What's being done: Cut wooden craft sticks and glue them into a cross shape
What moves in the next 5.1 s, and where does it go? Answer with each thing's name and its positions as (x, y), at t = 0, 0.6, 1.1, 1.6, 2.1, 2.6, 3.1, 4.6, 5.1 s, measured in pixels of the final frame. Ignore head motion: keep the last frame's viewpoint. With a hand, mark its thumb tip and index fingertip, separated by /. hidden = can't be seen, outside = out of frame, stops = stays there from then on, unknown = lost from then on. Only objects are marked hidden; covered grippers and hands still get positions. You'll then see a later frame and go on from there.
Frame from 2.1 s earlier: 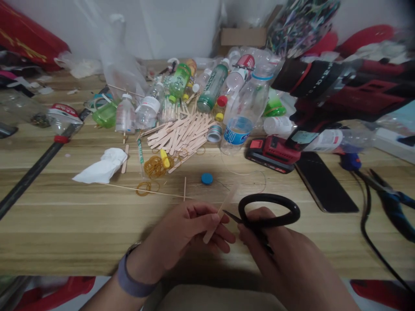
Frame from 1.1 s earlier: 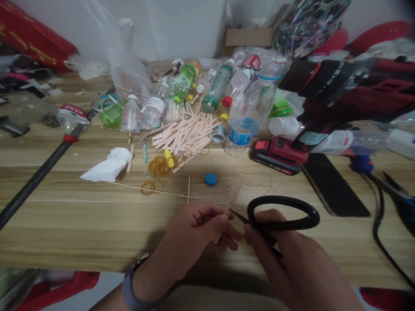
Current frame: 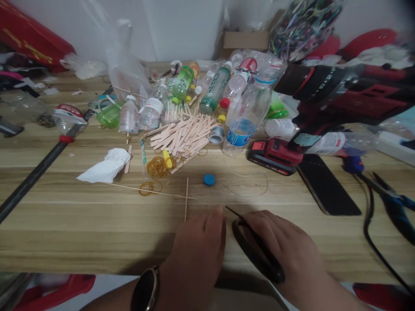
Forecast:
black-handled scissors: (254, 242) (256, 233) (253, 224) (252, 227) (247, 235) (244, 232) (242, 228) (243, 213) (241, 214)
wooden craft stick: (224, 206) (225, 208) (224, 208) (221, 209) (221, 208) (219, 207) (218, 206) stops
left hand: (217, 220)/(224, 212) (213, 227)/(223, 210) (212, 227)/(223, 213) (207, 226)/(220, 213) (207, 226)/(221, 214) (212, 219)/(220, 210) (210, 219)/(219, 210) (207, 218)/(216, 208) (206, 217)/(216, 211)
right hand: (255, 228)/(238, 230) (241, 216)/(244, 240) (241, 217)/(242, 236) (248, 219)/(237, 226) (247, 223)/(233, 224) (242, 221)/(233, 222) (237, 221)/(232, 224) (231, 214)/(230, 221) (229, 218)/(230, 221)

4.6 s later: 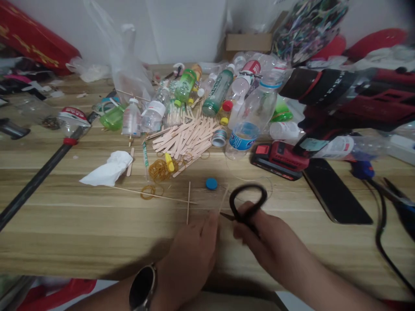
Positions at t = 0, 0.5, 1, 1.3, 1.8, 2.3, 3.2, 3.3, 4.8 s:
black-handled scissors: (246, 219) (245, 221) (246, 242) (246, 232) (280, 228) (270, 230) (260, 233) (261, 234) (254, 250)
wooden craft stick: (219, 213) (218, 210) (218, 210) (218, 208) (216, 204) (220, 209) stops
left hand: (210, 224)/(219, 213) (209, 223)/(219, 216) (209, 221)/(219, 216) (212, 222)/(217, 209) (215, 215)/(216, 215) (207, 208)/(208, 227) (212, 215)/(220, 220) (213, 216)/(222, 218) (210, 225)/(220, 218)
right hand: (234, 220)/(233, 227) (232, 225)/(234, 227) (236, 225)/(231, 223) (226, 216)/(229, 228) (249, 222)/(248, 228) (240, 226)/(230, 215) (236, 229)/(229, 228) (238, 228)/(229, 228) (250, 242)/(230, 230)

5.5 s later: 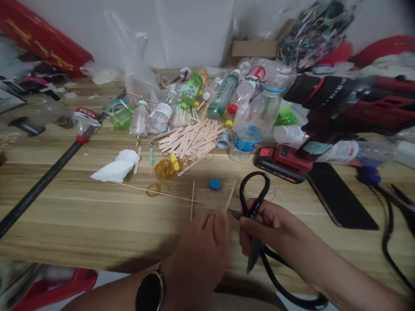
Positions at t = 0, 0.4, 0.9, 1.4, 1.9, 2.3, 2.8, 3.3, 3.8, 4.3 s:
black-handled scissors: (256, 238) (253, 233) (249, 227) (247, 232) (254, 219) (256, 241) (259, 237) (269, 245) (273, 237) (268, 248)
left hand: (216, 226)/(226, 214) (214, 226)/(224, 211) (215, 222)/(223, 210) (216, 223)/(223, 222) (211, 226)/(223, 223) (216, 225)/(225, 224) (214, 228)/(225, 225) (219, 230)/(228, 225) (217, 228)/(227, 224) (222, 224)/(229, 221)
right hand: (240, 217)/(243, 233) (238, 219)/(241, 230) (235, 217)/(238, 226) (245, 219)/(238, 221) (239, 218)/(241, 227) (245, 221)/(238, 222) (244, 222)/(240, 224) (247, 226)/(243, 226) (246, 227)/(243, 229) (249, 225)/(240, 224)

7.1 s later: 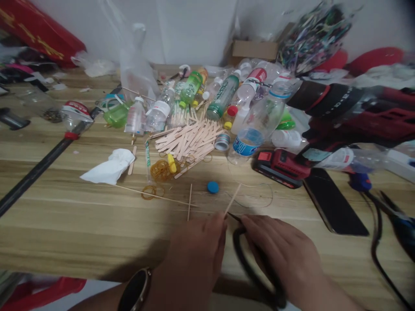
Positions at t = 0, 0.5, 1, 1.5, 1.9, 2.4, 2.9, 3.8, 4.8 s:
black-handled scissors: (256, 254) (271, 238) (282, 235) (282, 220) stops
wooden craft stick: (227, 212) (215, 202) (243, 234) (237, 246) (240, 232) (228, 223) (247, 226) (238, 225) (243, 220)
wooden craft stick: (190, 204) (190, 204) (190, 204) (190, 204) (190, 204) (203, 201) (225, 233) (239, 202) (239, 202)
thin bamboo skewer: (152, 194) (152, 194) (152, 194) (152, 194) (151, 195) (164, 200) (177, 223) (160, 242) (160, 269)
left hand: (218, 231)/(226, 220) (211, 209)/(220, 197) (230, 240)/(222, 264) (222, 255)/(220, 270) (180, 204)/(183, 208) (183, 208)/(196, 210) (216, 231)/(224, 241) (205, 230)/(218, 234) (212, 239)/(232, 222)
right hand: (251, 233)/(237, 229) (248, 226)/(251, 239) (275, 235)/(268, 228) (265, 245)/(251, 228) (241, 241)/(230, 228) (235, 229)/(229, 219) (221, 240)/(210, 237) (247, 224)/(245, 230) (250, 224)/(243, 225)

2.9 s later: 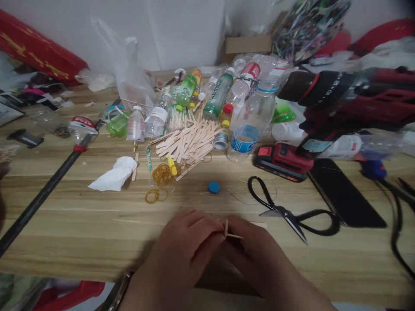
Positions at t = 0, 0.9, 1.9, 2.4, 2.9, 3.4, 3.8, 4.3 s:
wooden craft stick: (246, 224) (241, 224) (242, 217) (239, 222) (241, 225) (245, 239) (242, 231) (240, 235)
wooden craft stick: (226, 232) (240, 199) stops
thin bamboo skewer: (175, 225) (162, 243) (161, 269) (164, 271) (164, 270) (187, 297) (169, 264) (183, 285)
left hand: (215, 230)/(224, 240) (205, 230)/(219, 233) (213, 238)/(233, 221) (215, 236)/(232, 226) (217, 238)/(235, 230) (237, 242)/(244, 260) (217, 239)/(231, 242) (228, 238)/(234, 253)
right hand: (222, 239)/(211, 237) (250, 222)/(249, 228) (251, 222)/(244, 223) (244, 227)/(239, 232) (247, 235)/(239, 232) (252, 246)/(241, 241) (245, 240)/(236, 236) (246, 243)/(236, 240)

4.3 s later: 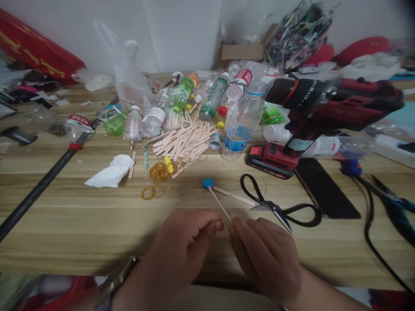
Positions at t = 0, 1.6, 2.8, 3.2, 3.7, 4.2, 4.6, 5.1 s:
wooden craft stick: (230, 219) (222, 228) (190, 218) (199, 227) (204, 233) (206, 233) stops
wooden craft stick: (233, 196) (233, 196) (233, 196) (234, 194) (215, 218) (217, 223) (211, 230) (214, 235)
thin bamboo skewer: (178, 259) (184, 256) (165, 242) (166, 246) (168, 251) (169, 252) (175, 254) (175, 252)
left hand: (219, 225)/(225, 240) (220, 227)/(230, 244) (191, 216)/(190, 234) (192, 223)/(194, 241) (198, 224)/(199, 245) (199, 227)/(200, 249) (203, 226)/(195, 253) (212, 224)/(197, 256)
right hand: (235, 229)/(226, 227) (229, 238)/(217, 225) (234, 214)/(228, 206) (241, 197)/(242, 203) (211, 210)/(219, 224) (214, 215)/(226, 230) (208, 222)/(221, 237) (212, 222)/(220, 237)

